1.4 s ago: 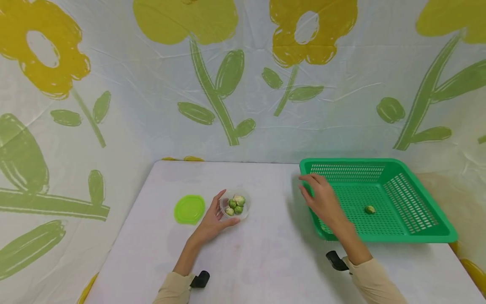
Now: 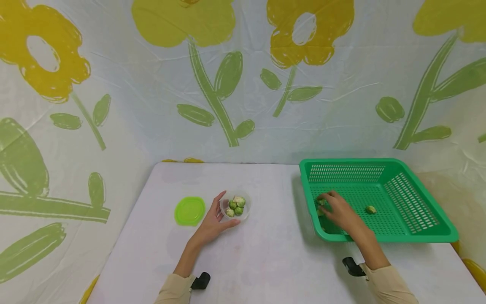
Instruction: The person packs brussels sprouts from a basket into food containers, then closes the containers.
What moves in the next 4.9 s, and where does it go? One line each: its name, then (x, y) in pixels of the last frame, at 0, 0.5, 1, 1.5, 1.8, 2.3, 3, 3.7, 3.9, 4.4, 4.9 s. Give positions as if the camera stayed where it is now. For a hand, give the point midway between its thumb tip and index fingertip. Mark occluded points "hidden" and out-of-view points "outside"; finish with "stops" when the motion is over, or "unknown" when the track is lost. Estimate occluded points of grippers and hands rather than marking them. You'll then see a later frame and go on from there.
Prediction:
small yellowish brussels sprout: (320, 212) (321, 212) (323, 210) (325, 208) (326, 199) (324, 188) (310, 183) (285, 184) (278, 185) (262, 191) (245, 198)
right hand: (320, 207) (319, 215) (319, 216) (320, 207) (324, 200) (326, 190) (312, 184) (286, 186) (279, 187) (262, 192) (245, 200)

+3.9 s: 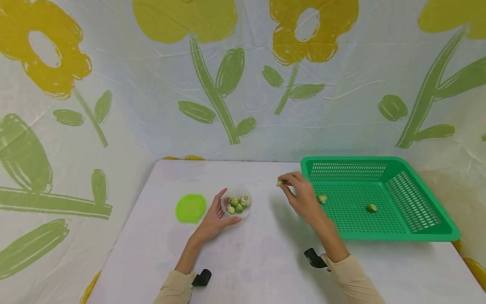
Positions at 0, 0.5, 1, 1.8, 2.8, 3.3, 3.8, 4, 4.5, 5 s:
small yellowish brussels sprout: (279, 183) (263, 189) (246, 196) (236, 206) (232, 209) stops
right hand: (280, 186) (263, 190) (246, 197) (236, 208) (233, 214) (236, 210) (247, 204) (252, 200) (266, 190) (280, 184)

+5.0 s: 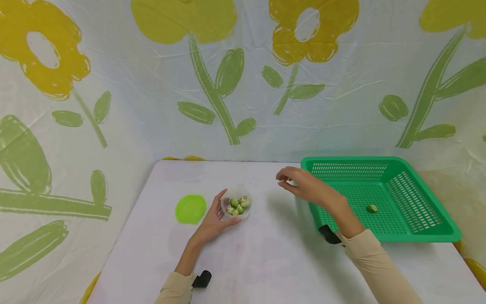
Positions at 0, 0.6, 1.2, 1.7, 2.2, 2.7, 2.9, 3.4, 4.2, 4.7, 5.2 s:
light green brussels sprout: (322, 199) (322, 199) (322, 199) (322, 199) (322, 199) (321, 199) (320, 196) (320, 185) (316, 177) (311, 179) (300, 181)
right hand: (280, 185) (301, 178) (316, 179) (317, 187) (318, 196) (320, 200) (320, 198) (318, 189) (318, 179) (311, 181) (300, 184)

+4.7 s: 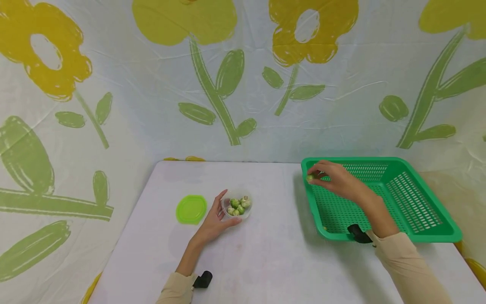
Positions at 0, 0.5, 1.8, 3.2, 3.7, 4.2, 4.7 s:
light green brussels sprout: (311, 179) (300, 181) (267, 191) (239, 194) (234, 194) stops
right hand: (311, 181) (300, 185) (266, 196) (238, 197) (233, 196) stops

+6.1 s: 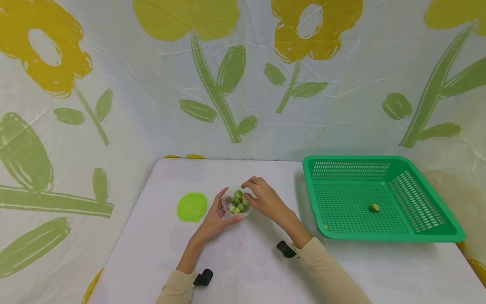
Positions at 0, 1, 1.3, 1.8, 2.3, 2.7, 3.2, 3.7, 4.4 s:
right hand: (244, 193) (275, 180) (288, 178) (313, 177) (341, 180) (355, 184) (368, 192) (372, 200) (374, 208)

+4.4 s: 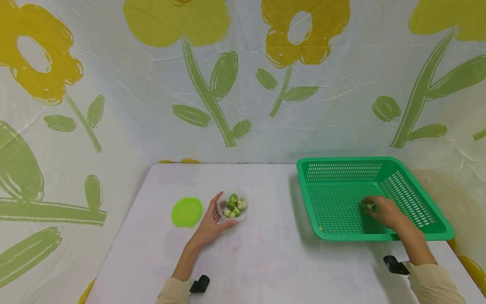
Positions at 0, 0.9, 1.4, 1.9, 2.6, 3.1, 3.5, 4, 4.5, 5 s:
darker green brussels sprout: (370, 206) (370, 218) (363, 220) (353, 214) (345, 205) (336, 198) (327, 193) (312, 191) (295, 190) (278, 190)
right hand: (368, 209) (372, 219) (363, 221) (352, 218) (344, 208) (336, 200) (328, 196) (314, 194) (296, 193) (278, 194)

